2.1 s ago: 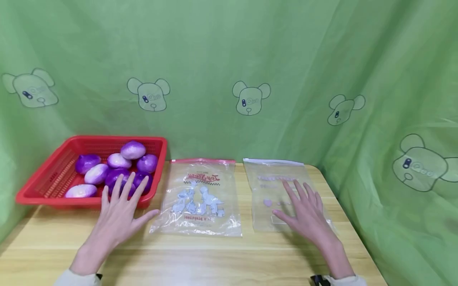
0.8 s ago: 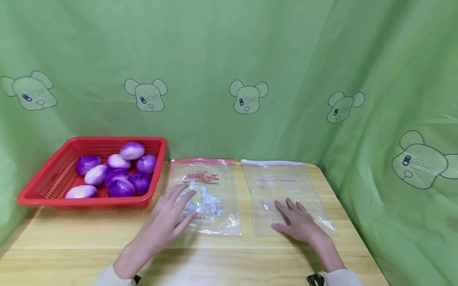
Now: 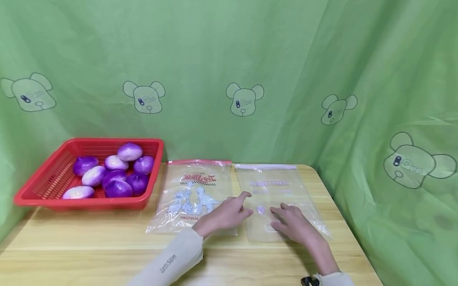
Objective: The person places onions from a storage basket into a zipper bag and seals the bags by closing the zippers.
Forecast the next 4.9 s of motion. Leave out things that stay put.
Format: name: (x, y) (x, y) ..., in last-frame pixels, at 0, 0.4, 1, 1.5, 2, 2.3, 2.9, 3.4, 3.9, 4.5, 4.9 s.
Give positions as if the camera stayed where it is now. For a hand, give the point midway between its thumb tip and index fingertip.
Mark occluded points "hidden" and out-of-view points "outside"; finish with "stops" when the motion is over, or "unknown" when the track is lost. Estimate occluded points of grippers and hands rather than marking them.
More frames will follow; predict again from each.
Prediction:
clear bag with white zipper: (278, 199) (280, 200) (284, 191) (293, 199) (295, 201) (294, 199) (270, 192) (249, 190) (234, 198) (241, 198) (243, 203)
left hand: (264, 201) (267, 202) (270, 198) (282, 211) (287, 222) (287, 223) (246, 196) (217, 181) (212, 183) (224, 193) (228, 196)
right hand: (282, 213) (284, 214) (284, 192) (274, 189) (280, 188) (278, 178) (266, 185) (250, 194) (238, 207) (233, 193) (226, 184)

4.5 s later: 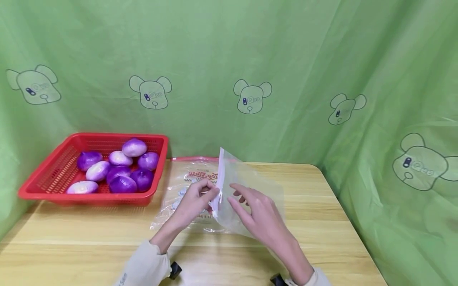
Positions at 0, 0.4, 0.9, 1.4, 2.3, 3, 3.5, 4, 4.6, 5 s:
clear bag with white zipper: (249, 197) (252, 201) (252, 203) (251, 195) (245, 194) (248, 203) (243, 201) (248, 202) (241, 198) (239, 196)
left hand: (230, 191) (235, 194) (232, 191) (236, 193) (227, 194) (224, 197) (225, 198) (224, 197) (224, 192) (221, 191)
right hand: (240, 192) (233, 183) (243, 182) (248, 186) (270, 182) (269, 183) (259, 183) (270, 178) (252, 189) (254, 185)

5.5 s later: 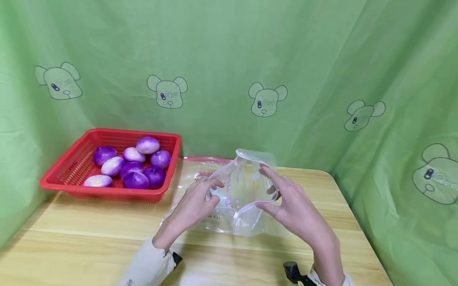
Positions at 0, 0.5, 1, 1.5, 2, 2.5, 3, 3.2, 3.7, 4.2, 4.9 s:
clear bag with white zipper: (250, 194) (252, 194) (254, 196) (253, 196) (256, 197) (257, 198) (258, 198) (258, 197) (258, 196) (255, 195) (241, 200)
purple onion with white patch: (136, 181) (136, 181) (136, 181) (138, 181) (140, 181) (136, 182) (136, 175) (138, 170) (153, 162) (181, 170) (223, 198)
left hand: (232, 191) (240, 191) (205, 171) (163, 164) (155, 168) (153, 176) (152, 169) (154, 163) (168, 159) (193, 168) (234, 194)
right hand: (269, 184) (271, 185) (271, 184) (268, 184) (270, 185) (271, 185) (271, 185) (271, 184) (269, 183) (267, 183) (253, 190)

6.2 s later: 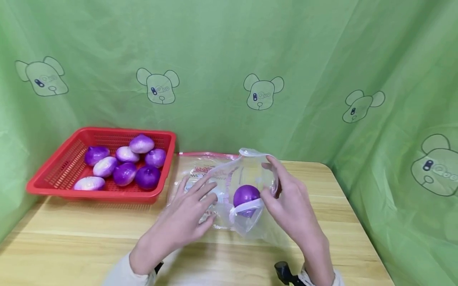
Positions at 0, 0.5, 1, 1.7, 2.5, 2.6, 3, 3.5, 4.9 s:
clear bag with white zipper: (249, 197) (246, 193) (247, 197) (249, 197) (255, 190) stops
purple onion with white patch: (247, 199) (246, 200) (251, 203) (250, 201) (255, 197) stops
left hand: (225, 209) (229, 205) (235, 208) (233, 208) (202, 175) (196, 171) (177, 164) (165, 165) (163, 172)
right hand: (275, 171) (275, 177) (268, 178) (263, 186) (264, 179) stops

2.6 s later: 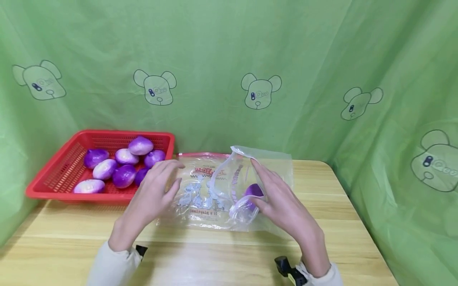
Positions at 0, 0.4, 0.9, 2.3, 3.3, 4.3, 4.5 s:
dark purple onion: (142, 176) (142, 176) (142, 176) (149, 179) (148, 165) (166, 160) (178, 164)
left hand: (195, 172) (175, 165) (164, 166) (162, 174) (161, 161) (176, 161) (188, 166)

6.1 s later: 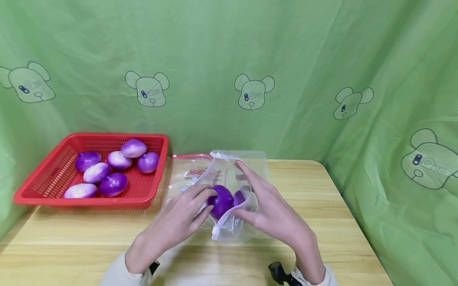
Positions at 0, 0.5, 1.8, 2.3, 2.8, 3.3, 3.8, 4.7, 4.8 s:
purple onion with white patch: (240, 201) hidden hidden (259, 216) stops
dark purple onion: (220, 202) (229, 202) (238, 206) stops
left hand: (227, 199) (224, 203) (203, 185) (187, 174) (156, 166) (138, 164) (128, 170) (133, 179) (133, 180)

